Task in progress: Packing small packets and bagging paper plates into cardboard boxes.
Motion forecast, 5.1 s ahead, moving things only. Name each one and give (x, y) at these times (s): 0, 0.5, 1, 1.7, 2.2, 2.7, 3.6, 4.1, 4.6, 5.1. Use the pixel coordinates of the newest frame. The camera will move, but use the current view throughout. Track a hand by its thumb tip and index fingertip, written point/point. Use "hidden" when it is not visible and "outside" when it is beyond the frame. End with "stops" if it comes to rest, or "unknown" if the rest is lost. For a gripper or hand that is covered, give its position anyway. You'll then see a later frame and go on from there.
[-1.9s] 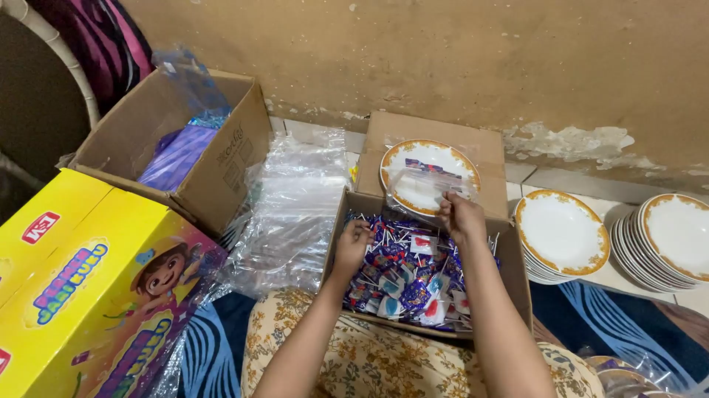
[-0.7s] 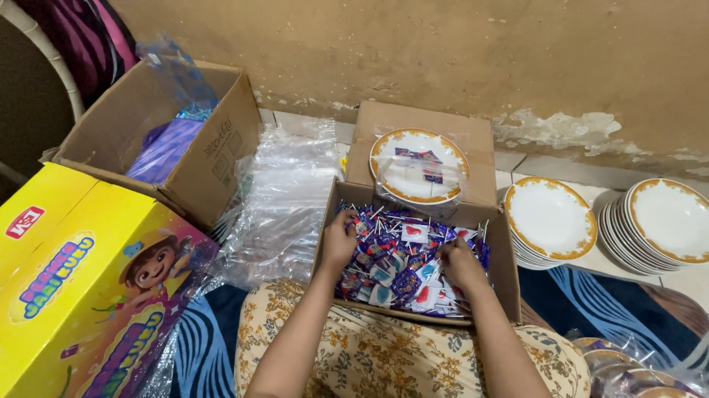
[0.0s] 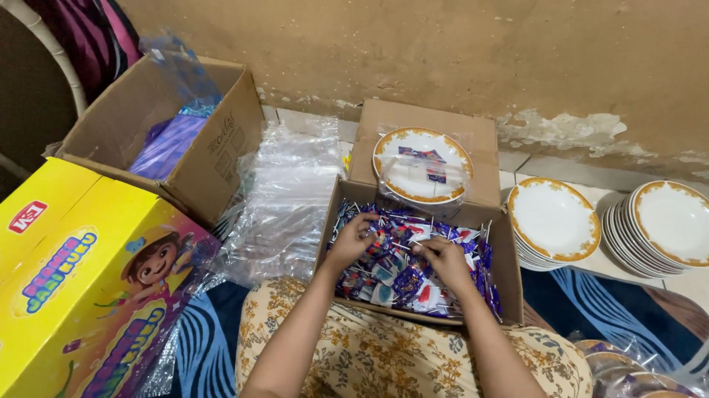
bunch of purple wrapped lollipops: (378, 231) (387, 235) (386, 234) (386, 234) (414, 169) (406, 162) stops
red lollipop in white-backed wrapper: hidden hidden hidden hidden hidden hidden (466, 235) (450, 238) (448, 245) hidden
left hand: (376, 237)/(380, 219) (371, 238)/(383, 226) (377, 235)/(375, 223) (375, 224)/(381, 217) (370, 225)/(369, 218) (367, 233)/(369, 225) (376, 247)/(378, 241) (386, 262)/(388, 255) (369, 227)/(369, 226) (379, 229)/(375, 226)
right hand: (416, 251)/(416, 248) (412, 251)/(408, 249) (413, 254)/(409, 252) (413, 258)/(406, 257) (427, 185)/(430, 193) (428, 218)/(441, 229) (447, 263)/(445, 249) (459, 234)/(463, 235) (442, 248)/(445, 242) (400, 254)/(407, 229)

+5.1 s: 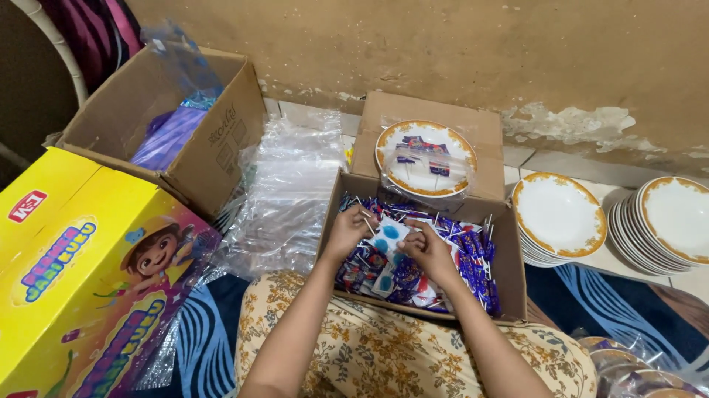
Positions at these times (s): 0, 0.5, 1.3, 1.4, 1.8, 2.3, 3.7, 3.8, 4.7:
bunch of wrapped blue lollipops: (388, 238) (398, 245) (393, 227) (393, 227) (392, 229) (390, 232) (416, 155) (414, 153) (410, 150)
left hand: (378, 221)/(374, 218) (395, 248)/(400, 237) (391, 225)/(382, 217) (393, 226)/(383, 218) (395, 228)/(386, 223) (383, 221)/(375, 221) (360, 237)/(366, 226) (361, 235)/(368, 227) (372, 224)/(377, 217)
right hand: (399, 245)/(406, 221) (414, 253)/(406, 245) (400, 250)/(396, 250) (401, 255)/(396, 256) (402, 260)/(399, 264) (400, 260)/(396, 266) (434, 169)/(428, 172) (437, 165)/(430, 172) (405, 250)/(399, 232)

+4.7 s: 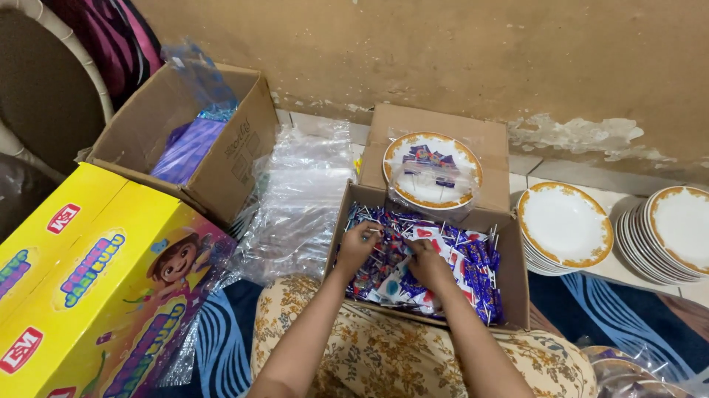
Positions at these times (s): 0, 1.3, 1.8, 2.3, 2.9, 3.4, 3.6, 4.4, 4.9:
bunch of purple wrapped lollipops: (390, 241) (399, 238) (399, 233) (392, 236) (380, 225) (381, 233) (402, 231) (433, 181) (422, 163)
left hand: (378, 237)/(384, 230) (383, 239)/(390, 229) (382, 245)/(390, 227) (396, 260)/(389, 251) (383, 232)/(370, 219) (380, 229)/(373, 228) (359, 214)/(372, 222) (366, 219)/(374, 225) (369, 230)/(373, 227)
right hand: (411, 262)/(405, 244) (414, 253)/(408, 240) (410, 243)/(408, 230) (402, 245)/(403, 224) (384, 256)/(382, 252) (391, 255)/(390, 254) (416, 233)/(412, 241) (442, 197)/(443, 200) (425, 180)/(434, 188)

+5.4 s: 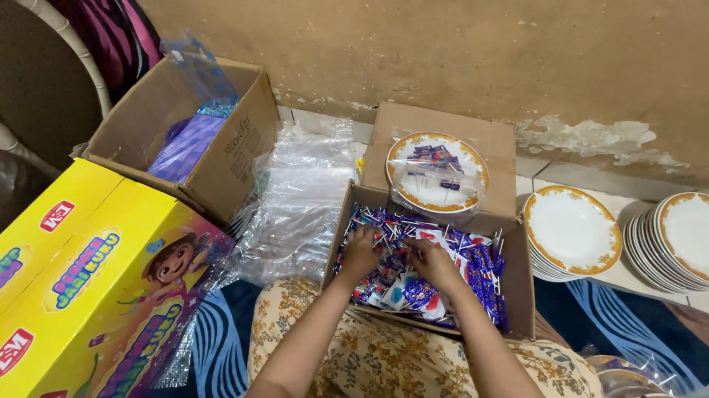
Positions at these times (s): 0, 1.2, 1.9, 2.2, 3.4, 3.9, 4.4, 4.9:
bunch of purple wrapped lollipops: hidden (420, 240) (424, 234) (424, 231) (436, 170) hidden hidden hidden
left hand: (380, 250)/(380, 233) (366, 230)/(370, 232) (403, 252)/(414, 244) (413, 261)/(415, 256) (443, 196)/(438, 197) (393, 238)/(392, 234) (383, 248)/(382, 248) (391, 226)/(387, 223)
right hand: (413, 258)/(405, 245) (426, 250)/(422, 243) (427, 241)/(434, 228) (434, 233)/(441, 224) (446, 255)/(443, 254) (425, 266)/(420, 256) (406, 265)/(408, 249) (416, 244)/(418, 238)

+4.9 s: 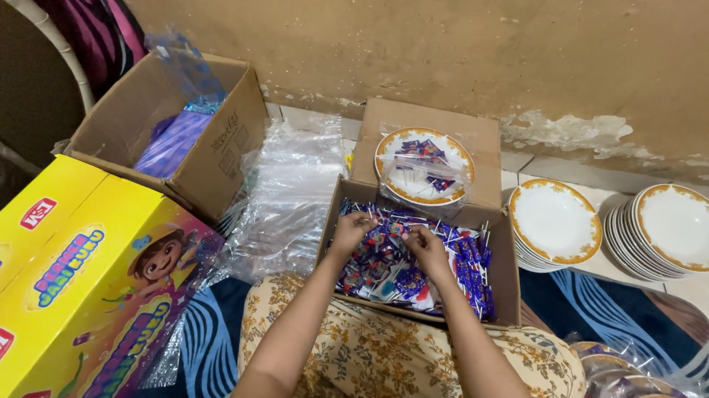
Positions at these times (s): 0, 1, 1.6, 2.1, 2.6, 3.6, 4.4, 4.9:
bunch of purple wrapped lollipops: (387, 234) (402, 237) (432, 191) (437, 178) (442, 183) stops
bunch of purple wrapped lollipops: hidden hidden hidden hidden hidden (378, 222) (392, 227) (394, 233)
left hand: (378, 221)/(374, 219) (385, 236)/(384, 232) (408, 206)/(409, 208) (427, 186)/(422, 183) (377, 229)/(374, 225) (371, 217)/(368, 213) (380, 222)/(376, 217) (392, 238)/(391, 222)
right hand: (402, 238)/(405, 232) (416, 241)/(422, 240) (439, 235)/(436, 235) (435, 240)/(430, 237) (415, 253)/(411, 249) (413, 240)/(423, 247) (417, 234)/(418, 228) (404, 235)/(407, 231)

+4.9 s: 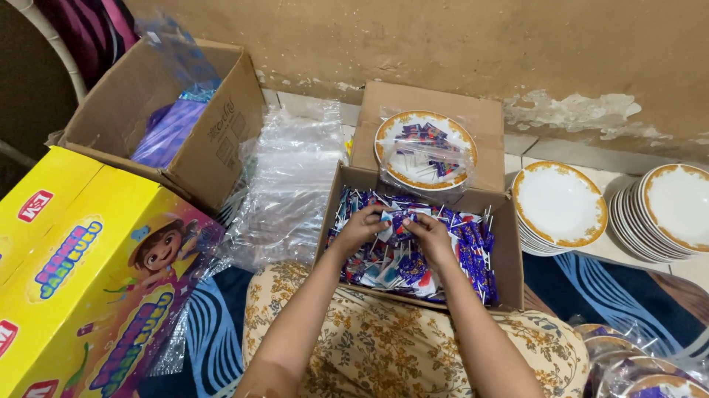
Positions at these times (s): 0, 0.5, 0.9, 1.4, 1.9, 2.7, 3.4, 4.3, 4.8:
bunch of purple wrapped lollipops: (393, 220) (398, 219) (393, 217) (390, 215) (381, 208) (413, 178) (410, 145) hidden hidden
purple wrapped lollipop: hidden hidden hidden hidden hidden hidden (368, 208) (389, 198) (415, 184)
left hand: (391, 225)/(390, 209) (395, 221)/(393, 217) (376, 218)/(383, 209) (386, 221)/(382, 217) (376, 210)/(372, 209) (357, 204)/(360, 196) (366, 207)/(360, 200) (368, 216)/(375, 199) (389, 231)/(385, 220)
right hand: (404, 221)/(407, 218) (408, 219)/(411, 213) (408, 219)/(417, 204) (394, 227)/(408, 209) (398, 229)/(396, 227) (435, 204)/(430, 211) (415, 160)/(419, 170) (401, 221)/(402, 219) (427, 212)/(428, 209)

